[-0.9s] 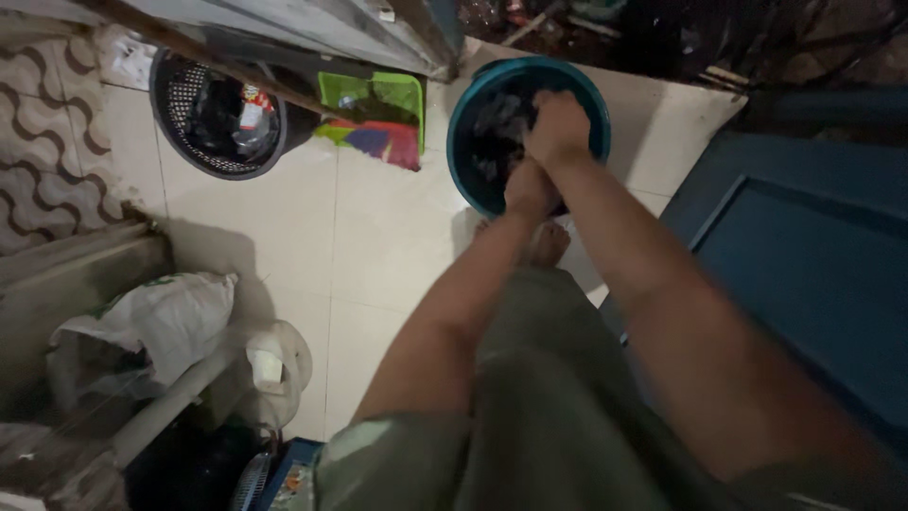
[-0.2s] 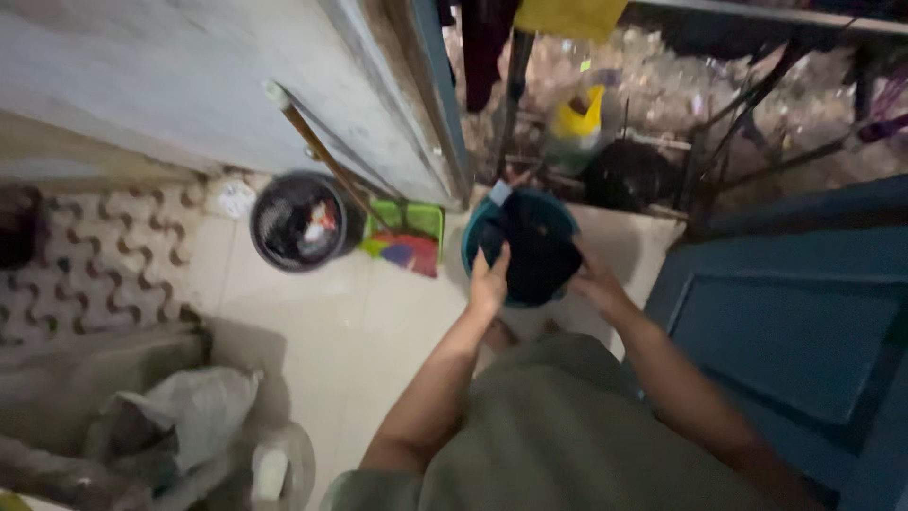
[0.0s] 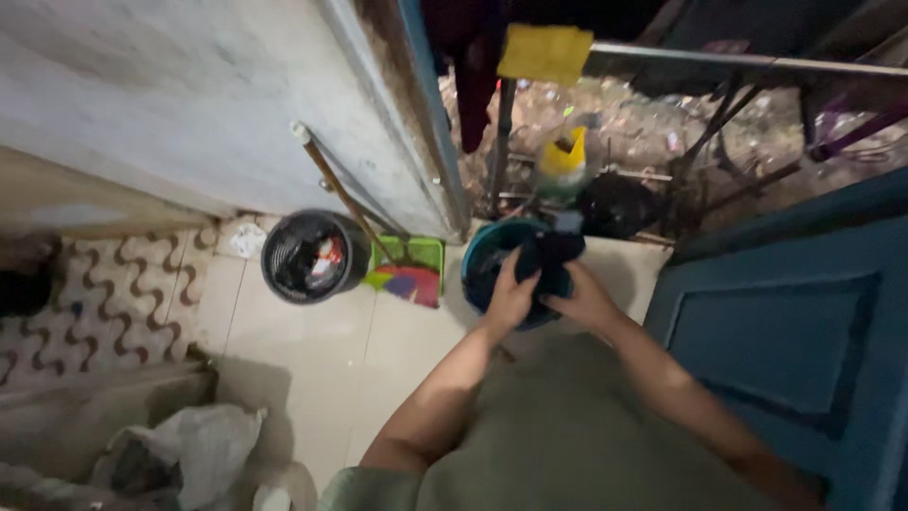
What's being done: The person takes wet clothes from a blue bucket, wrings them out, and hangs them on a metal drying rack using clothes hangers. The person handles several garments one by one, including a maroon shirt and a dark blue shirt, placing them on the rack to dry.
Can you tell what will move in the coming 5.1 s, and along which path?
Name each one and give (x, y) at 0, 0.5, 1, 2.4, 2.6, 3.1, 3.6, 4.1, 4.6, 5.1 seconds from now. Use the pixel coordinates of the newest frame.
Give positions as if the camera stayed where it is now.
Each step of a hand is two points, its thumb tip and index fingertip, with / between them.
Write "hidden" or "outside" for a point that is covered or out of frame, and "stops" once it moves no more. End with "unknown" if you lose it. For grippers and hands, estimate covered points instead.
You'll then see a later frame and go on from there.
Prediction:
dark navy garment: (548, 264) (538, 245) (585, 240) (519, 253) (507, 283) (645, 487) (537, 438) (567, 249) (621, 165) (605, 153)
black clothes hanger: (721, 114) (721, 114) (721, 114) (721, 114) (721, 114) (721, 114) (721, 114) (721, 114) (729, 80) (739, 88)
left hand: (538, 272)/(526, 242) (502, 261)/(476, 206) (445, 266)/(441, 230) (436, 214)/(444, 218) (493, 250)/(496, 224) outside (488, 447)/(467, 380) (565, 216)/(552, 212) (595, 133)/(583, 158) (600, 165)/(600, 133)
right hand: (544, 305)/(547, 267) (625, 229)/(612, 204) (704, 158)/(684, 154) (589, 232)/(595, 213) (548, 273)/(553, 234) (779, 462)/(735, 416) (616, 410)/(591, 365) (625, 201)/(619, 188) (706, 105)/(741, 99) (721, 131)/(726, 125)

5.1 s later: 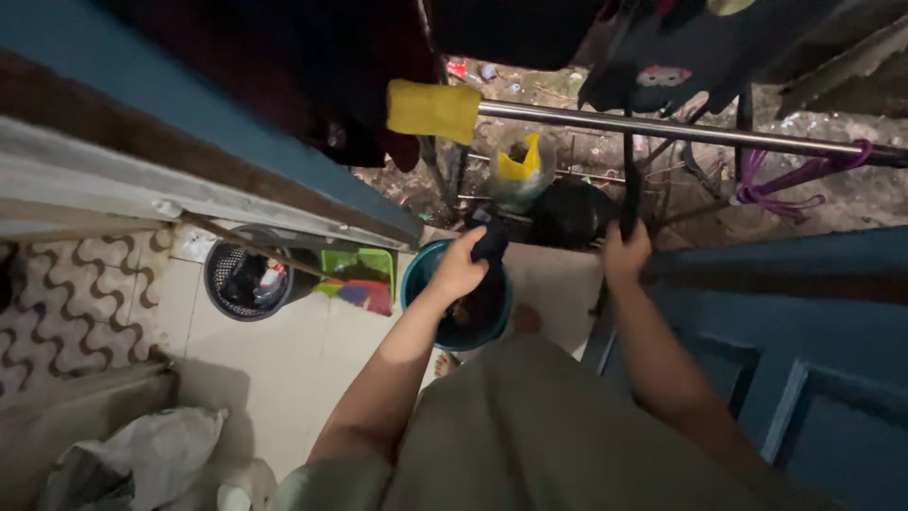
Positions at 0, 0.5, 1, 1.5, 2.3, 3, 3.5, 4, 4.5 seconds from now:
dark navy garment: (490, 248) (430, 326) (360, 361) (300, 360) (305, 369) (305, 392) (312, 402) (271, 400) (249, 427)
black clothes hanger: (630, 177) (417, 274) (311, 300) (386, 363) (337, 378) (376, 351) (402, 326) (378, 363) (259, 393)
left hand: (484, 262)/(485, 228) (414, 320)/(426, 297) (323, 307)/(332, 301) (272, 313)/(277, 305) (279, 322)/(264, 306) (278, 408)/(256, 383) (254, 412)/(239, 388) (181, 375)/(169, 374) (157, 364)/(164, 358)
right hand: (613, 220)/(619, 213) (442, 308)/(446, 286) (354, 355)/(361, 316) (419, 387)/(424, 371) (373, 405)/(373, 396) (368, 349)/(377, 336) (377, 377)/(392, 356) (390, 386)/(396, 379) (289, 400)/(289, 377)

